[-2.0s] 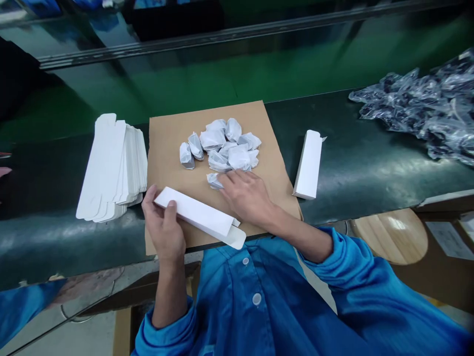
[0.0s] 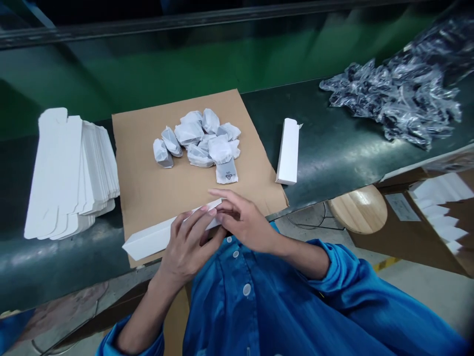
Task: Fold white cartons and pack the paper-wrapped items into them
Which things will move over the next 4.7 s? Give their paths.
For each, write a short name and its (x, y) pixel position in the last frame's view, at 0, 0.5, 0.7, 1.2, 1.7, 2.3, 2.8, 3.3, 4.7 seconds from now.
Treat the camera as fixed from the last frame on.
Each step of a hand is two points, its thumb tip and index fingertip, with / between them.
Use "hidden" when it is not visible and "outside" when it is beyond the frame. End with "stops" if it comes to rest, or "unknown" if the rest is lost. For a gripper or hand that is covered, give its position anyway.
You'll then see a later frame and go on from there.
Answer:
white carton: (174, 230) (339, 158) (308, 151) stops
white carton: hidden hidden (58, 173) (191, 168) (226, 213) (225, 213) (208, 187) (190, 242) (195, 238)
left hand: (213, 229)/(230, 228) (70, 196)/(27, 195) (62, 183)/(41, 186) (182, 233)/(165, 206) (185, 225)/(185, 214) (188, 218)/(187, 212) (177, 254)/(134, 212) (202, 224)/(176, 206) (185, 223)/(164, 206)
right hand: (211, 223)/(198, 198) (341, 120)/(328, 113) (313, 125)/(306, 113) (209, 185)/(198, 169) (227, 226)/(212, 197) (228, 218)/(217, 198) (224, 204)/(223, 182) (197, 233)/(185, 209) (208, 212)/(207, 190)

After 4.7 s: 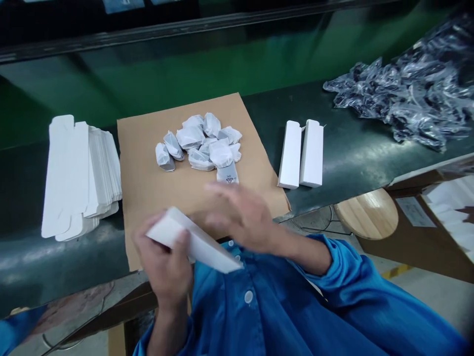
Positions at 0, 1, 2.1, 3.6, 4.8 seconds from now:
white carton: (290, 154) (290, 154) (290, 154) (323, 150) (311, 152)
white carton: (313, 153) (313, 153) (313, 153) (341, 141) (329, 146)
white carton: (194, 242) (184, 218) (175, 225) (304, 146) (291, 153)
paper-wrapped item: (227, 174) (256, 187) (225, 212) hidden hidden
left hand: (184, 227)/(165, 210) (203, 222)/(227, 220) (205, 224)/(221, 228) (317, 163)/(302, 144) (175, 243)/(166, 222)
right hand: (207, 216)/(207, 194) (261, 199)/(258, 181) (233, 214)/(219, 203) (323, 162)/(317, 148) (225, 229)/(205, 210)

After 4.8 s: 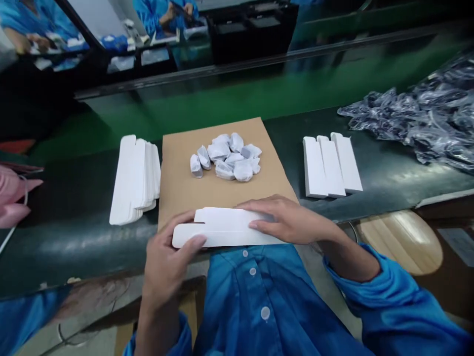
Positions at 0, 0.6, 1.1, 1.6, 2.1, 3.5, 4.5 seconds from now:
white carton: (233, 227) (253, 221) (212, 218) (219, 247) (223, 245) (197, 221) (210, 222)
paper-wrapped item: (196, 165) (196, 165) (196, 165) (196, 165) (196, 165) (189, 175) (260, 192)
left hand: (206, 234)/(197, 219) (217, 226)/(216, 221) (228, 228)/(189, 201) (234, 239)/(222, 224) (237, 235)/(201, 207) (173, 207)/(164, 197) (233, 231)/(251, 223)
right hand: (247, 228)/(230, 211) (252, 227)/(237, 207) (235, 229)/(228, 205) (239, 197)/(231, 202) (218, 223)/(214, 218) (186, 164)/(189, 168) (267, 192)/(268, 187)

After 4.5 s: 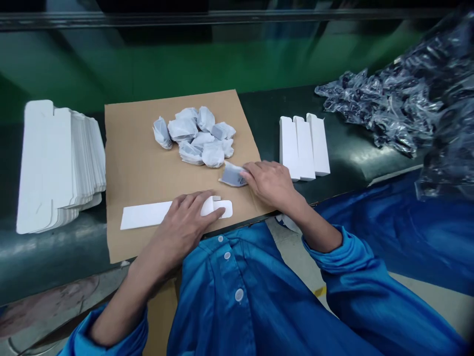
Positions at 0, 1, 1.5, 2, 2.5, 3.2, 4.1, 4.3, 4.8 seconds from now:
white carton: (174, 213) (164, 216) (159, 220) (269, 151) stops
white carton: hidden hidden hidden hidden (8, 121) (209, 216) (172, 222) (175, 236) (187, 240)
paper-wrapped item: (233, 175) (218, 205) hidden hidden hidden hidden hidden hidden hidden
left hand: (204, 219)/(223, 209) (203, 220)/(211, 224) (205, 214)/(216, 209) unknown
right hand: (240, 175)/(242, 170) (221, 212)/(214, 198) (206, 209)/(197, 186) (271, 113)/(257, 106) (195, 194)/(187, 159) (213, 225)/(193, 196) (184, 248)/(178, 205) (184, 229)/(171, 205) (173, 219)/(176, 206)

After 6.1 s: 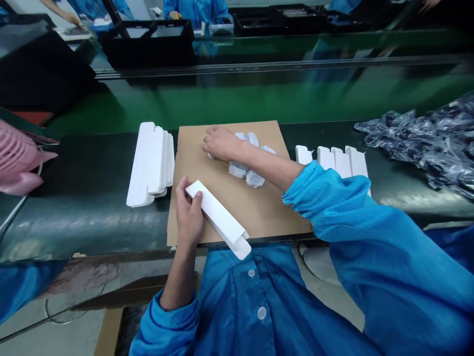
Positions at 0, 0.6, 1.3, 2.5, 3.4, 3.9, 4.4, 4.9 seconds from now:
white carton: (341, 164) (341, 164) (341, 164) (348, 179) (361, 180) stops
white carton: (358, 164) (358, 164) (358, 164) (367, 171) (379, 178) stops
white carton: (218, 218) (205, 210) (201, 217) (291, 182) (316, 181) stops
white carton: hidden hidden hidden hidden (147, 163) (121, 151) (235, 218) (257, 220)
paper-wrapped item: (210, 151) (274, 211) (241, 211) hidden hidden hidden hidden hidden
left hand: (198, 193)/(185, 178) (229, 214)/(224, 193) (228, 223)/(235, 229) (299, 194)/(281, 167) (152, 161)/(140, 160) (123, 151)/(117, 153) (210, 219)/(206, 211) (219, 216)/(221, 213)
right hand: (213, 146)/(211, 151) (282, 210)/(280, 202) (248, 215)/(238, 202) (357, 170)/(362, 157) (314, 205)/(320, 184) (252, 226)/(242, 209) (251, 220)/(239, 199) (254, 225)/(240, 206)

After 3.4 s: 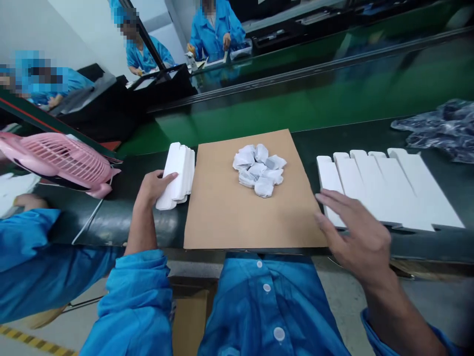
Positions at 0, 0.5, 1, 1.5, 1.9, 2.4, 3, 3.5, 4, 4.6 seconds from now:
white carton: (172, 175) (153, 167) (234, 224) (256, 227) (231, 206) (228, 240) (229, 244) (231, 253) (224, 225) (219, 220)
paper-wrapped item: (247, 178) (247, 178) (247, 178) (247, 178) (247, 178) (247, 178) (247, 178) (247, 178) (235, 184) (269, 214)
left hand: (175, 173)/(168, 173) (154, 167)/(151, 168) (212, 223)/(211, 216) (222, 221)/(226, 219) (224, 235)/(205, 200) (239, 234)/(230, 217) (244, 238)/(223, 211) (242, 243)/(228, 210) (209, 202)/(197, 189) (233, 230)/(236, 212)
right hand: (317, 216)/(316, 194) (245, 231)/(235, 215) (246, 226)/(238, 206) (252, 232)/(239, 213) (244, 221)/(243, 195) (241, 215)/(234, 213) (227, 222)/(229, 217) (230, 236)/(223, 233) (243, 180)/(240, 183) (272, 220)/(272, 209)

